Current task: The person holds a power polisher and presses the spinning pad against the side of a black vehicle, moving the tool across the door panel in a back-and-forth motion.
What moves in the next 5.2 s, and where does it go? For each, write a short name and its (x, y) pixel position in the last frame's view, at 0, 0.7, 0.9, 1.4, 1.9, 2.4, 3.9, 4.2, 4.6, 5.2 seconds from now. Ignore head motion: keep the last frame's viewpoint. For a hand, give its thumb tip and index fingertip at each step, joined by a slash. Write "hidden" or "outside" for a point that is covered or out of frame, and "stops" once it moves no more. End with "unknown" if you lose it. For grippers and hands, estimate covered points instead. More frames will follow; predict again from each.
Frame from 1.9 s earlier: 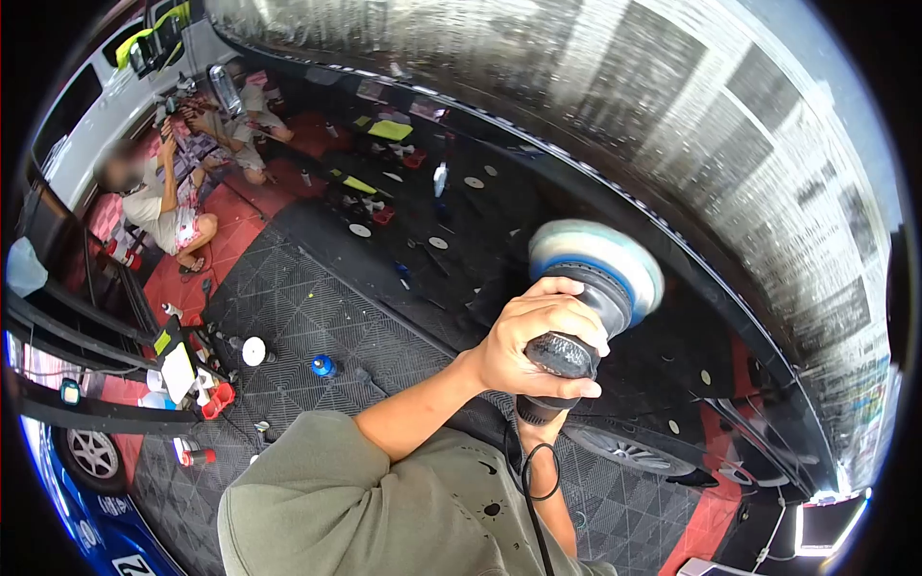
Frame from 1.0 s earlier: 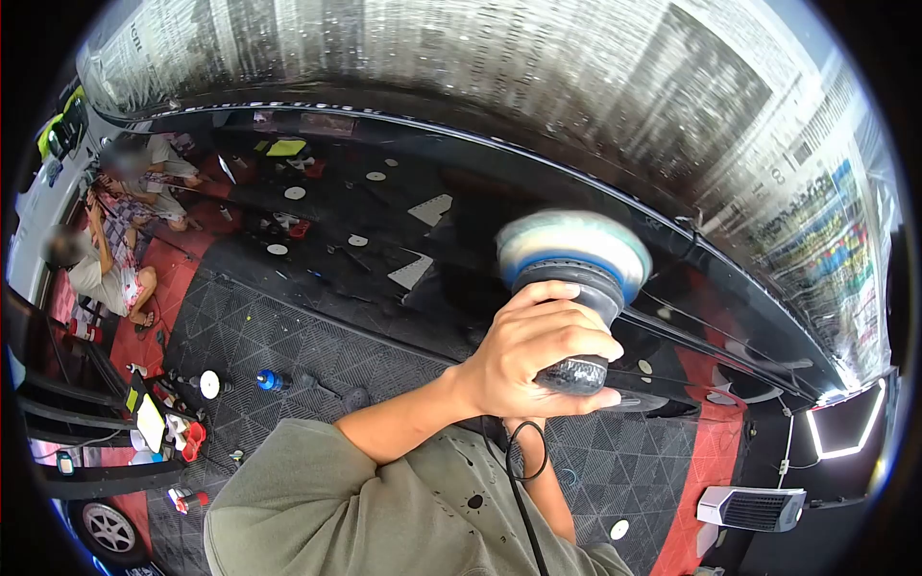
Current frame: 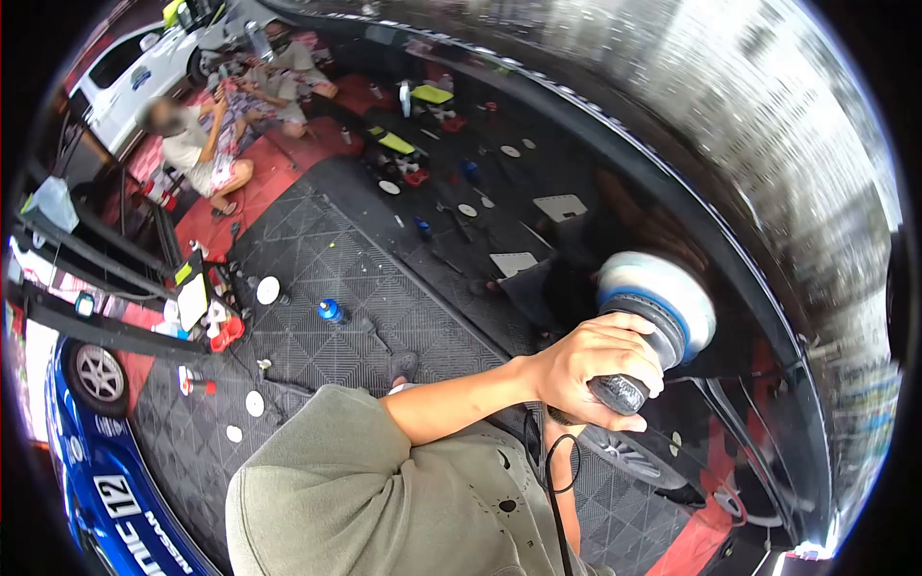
black power polisher with blue and white pad: (638, 334) (496, 212) (475, 195) (456, 182) (477, 174) (499, 184) (684, 389) (684, 366) (588, 272) (491, 194)
left hand: (636, 423)/(648, 386) (437, 239)/(434, 199) (407, 211)/(402, 173) (378, 187)/(377, 150) (386, 174)/(381, 128) (408, 188)/(405, 141) (706, 476)/(730, 444) (699, 457)/(715, 420) (572, 331)/(573, 276) (413, 201)/(411, 150)
right hand: (544, 384)/(578, 369) (474, 323)/(512, 298) (460, 311)/(500, 285) (437, 301)/(482, 276) (444, 311)/(487, 291) (458, 314)/(497, 297) (624, 410)/(640, 394) (590, 403)/(605, 386) (532, 365)/(545, 347) (469, 298)/(478, 283)

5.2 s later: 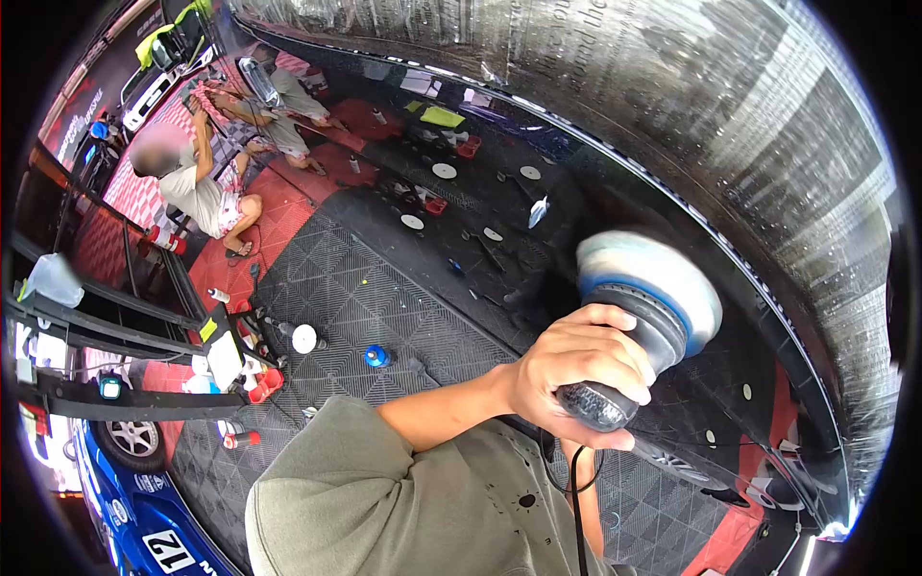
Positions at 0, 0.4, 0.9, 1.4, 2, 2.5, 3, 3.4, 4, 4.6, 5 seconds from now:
black power polisher with blue and white pad: (630, 328) (605, 308) (655, 335) (749, 418) (785, 455) (785, 458) (749, 410) (703, 362) (626, 299) (651, 347) (688, 384)
left hand: (626, 438)/(636, 393) (594, 412)/(598, 358) (680, 466)/(705, 402) (755, 531)/(791, 495) (786, 545)/(811, 522) (785, 544)/(807, 524) (763, 523)/(785, 504) (721, 491)/(748, 461) (635, 426)/(659, 371) (663, 460)/(687, 419) (710, 500)/(737, 464)
right hand: (580, 401)/(584, 380) (567, 378)/(568, 350) (570, 420)/(626, 395) (645, 473)/(686, 442) (682, 495)/(717, 469) (681, 491)/(715, 466) (631, 459)/(669, 429) (589, 425)/(635, 397) (540, 393)/(602, 372) (571, 414)/(625, 396) (609, 435)/(657, 418)

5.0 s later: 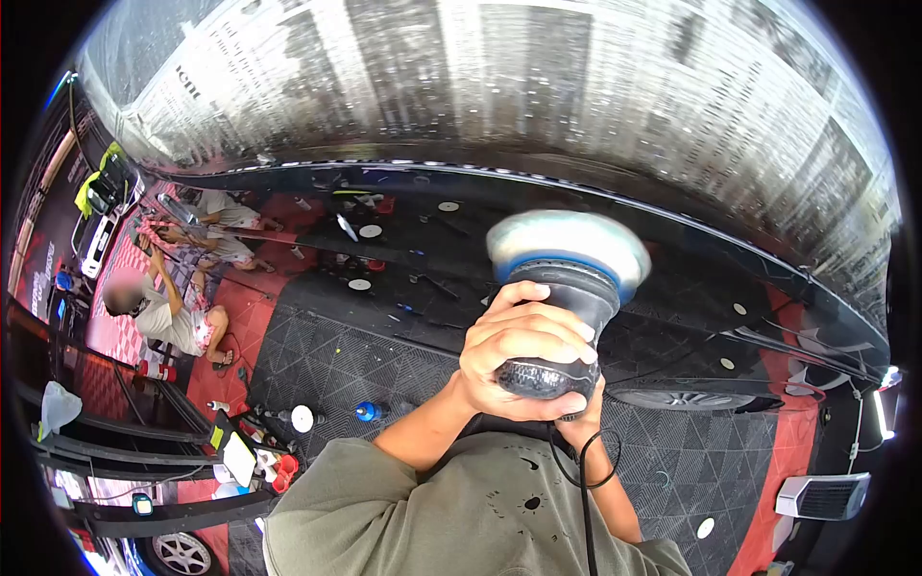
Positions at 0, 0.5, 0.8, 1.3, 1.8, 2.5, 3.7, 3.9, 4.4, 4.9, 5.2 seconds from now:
black power polisher with blue and white pad: (559, 304) (653, 321) (707, 329) (703, 337) (598, 308) (437, 275) (582, 323) (631, 333) (712, 339) (727, 337) (659, 319)
left hand: (583, 401)/(565, 345) (710, 425)/(722, 379) (758, 427)/(775, 389) (752, 425)/(766, 397) (621, 409)/(614, 377) (393, 350)/(365, 311) (586, 397)/(571, 363) (652, 410)/(649, 382) (724, 429)/(726, 408) (735, 433)/(739, 406) (667, 424)/(664, 401)
right hand: (546, 392)/(583, 356) (601, 407)/(642, 368) (636, 399)/(657, 372) (626, 395)/(645, 367) (563, 392)/(576, 365) (459, 370)/(485, 337) (564, 392)/(590, 364) (603, 396)/(620, 373) (639, 411)/(665, 381) (638, 410)/(662, 386) (588, 401)/(611, 378)

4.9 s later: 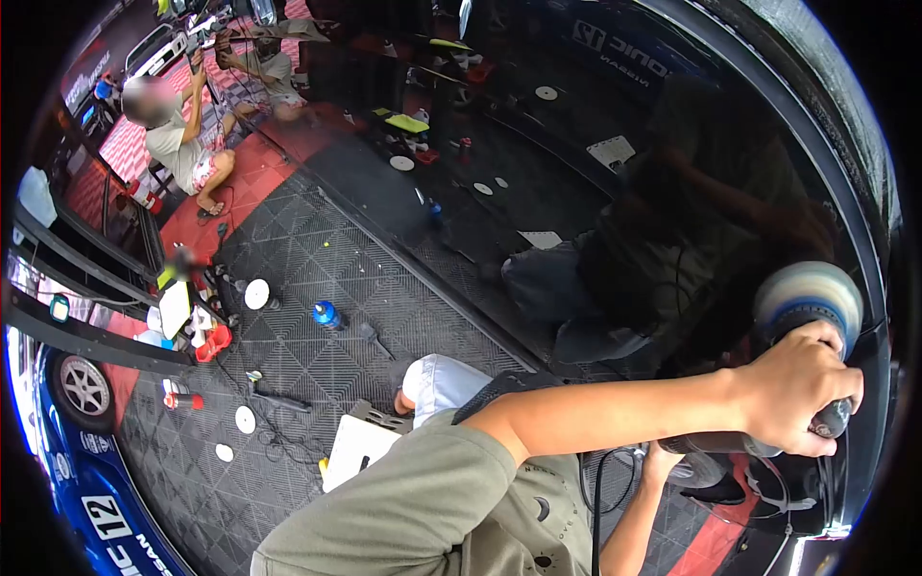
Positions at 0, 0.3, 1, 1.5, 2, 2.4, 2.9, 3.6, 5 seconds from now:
black power polisher with blue and white pad: (800, 356) (757, 292) (517, 115) (647, 214) (771, 351) (773, 309) (572, 113) (717, 204) (573, 84)
left hand: (820, 445)/(839, 403) (800, 382)/(821, 330) (507, 109)/(509, 34) (713, 293)/(748, 223) (809, 448)/(844, 416) (834, 409)/(867, 365) (624, 96)/(629, 21) (846, 309)/(864, 206) (607, 18)/outside
right hand: (647, 424)/(678, 408) (605, 385)/(639, 370) (479, 259)/(538, 223) (546, 319)/(611, 298) (647, 389)/(687, 369) (623, 368)/(666, 340) (507, 270)/(576, 238) (594, 351)/(664, 316) (499, 263)/(572, 230)

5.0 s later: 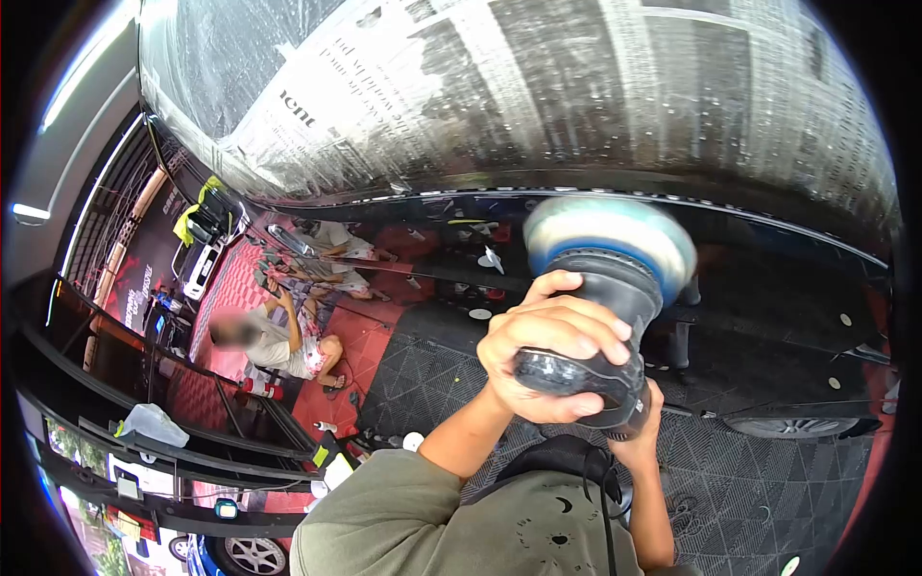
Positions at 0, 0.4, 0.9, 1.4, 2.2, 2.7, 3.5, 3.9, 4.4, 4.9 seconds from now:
black power polisher with blue and white pad: (599, 305) (565, 304) (721, 324) (834, 343) (797, 351) (662, 326) (636, 327) (733, 339) (818, 355) (848, 369)
left hand: (600, 406)/(583, 341) (552, 393)/(531, 332) (769, 443)/(786, 386) unknown
right hand: (604, 414)/(644, 373) (588, 410)/(627, 366) (670, 435)/(715, 393) (760, 449)/(792, 401) (730, 443)/(762, 406) (642, 425)/(683, 383) (627, 414)/(666, 376) (693, 434)/(733, 388) (753, 448)/(788, 405) (762, 445)/(790, 405)

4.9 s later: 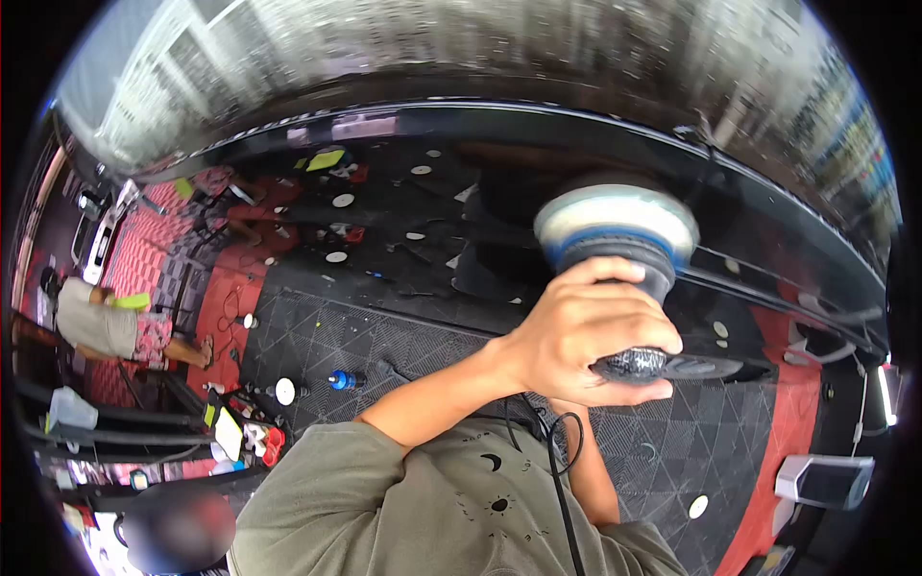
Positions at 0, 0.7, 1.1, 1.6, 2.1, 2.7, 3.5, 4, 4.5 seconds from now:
black power polisher with blue and white pad: (617, 279) (385, 248) (322, 244) (328, 245) (444, 259) (587, 279) (441, 232) (339, 222) (346, 226)
left hand: (660, 385)/(666, 345) (312, 313)/(300, 270) (242, 286)/(239, 259) (249, 290)/(246, 259) (378, 326)/(357, 285) (575, 373)/(560, 326) (328, 316)/(308, 275) (241, 282)/(227, 250) (253, 291)/(239, 249)
right hand: (534, 364)/(569, 324) (455, 347)/(474, 299) (414, 342)/(414, 290) (407, 344)/(415, 294) (480, 360)/(513, 317) (571, 380)/(608, 343) (482, 358)/(509, 321) (395, 341)/(431, 292) (402, 337)/(431, 293)

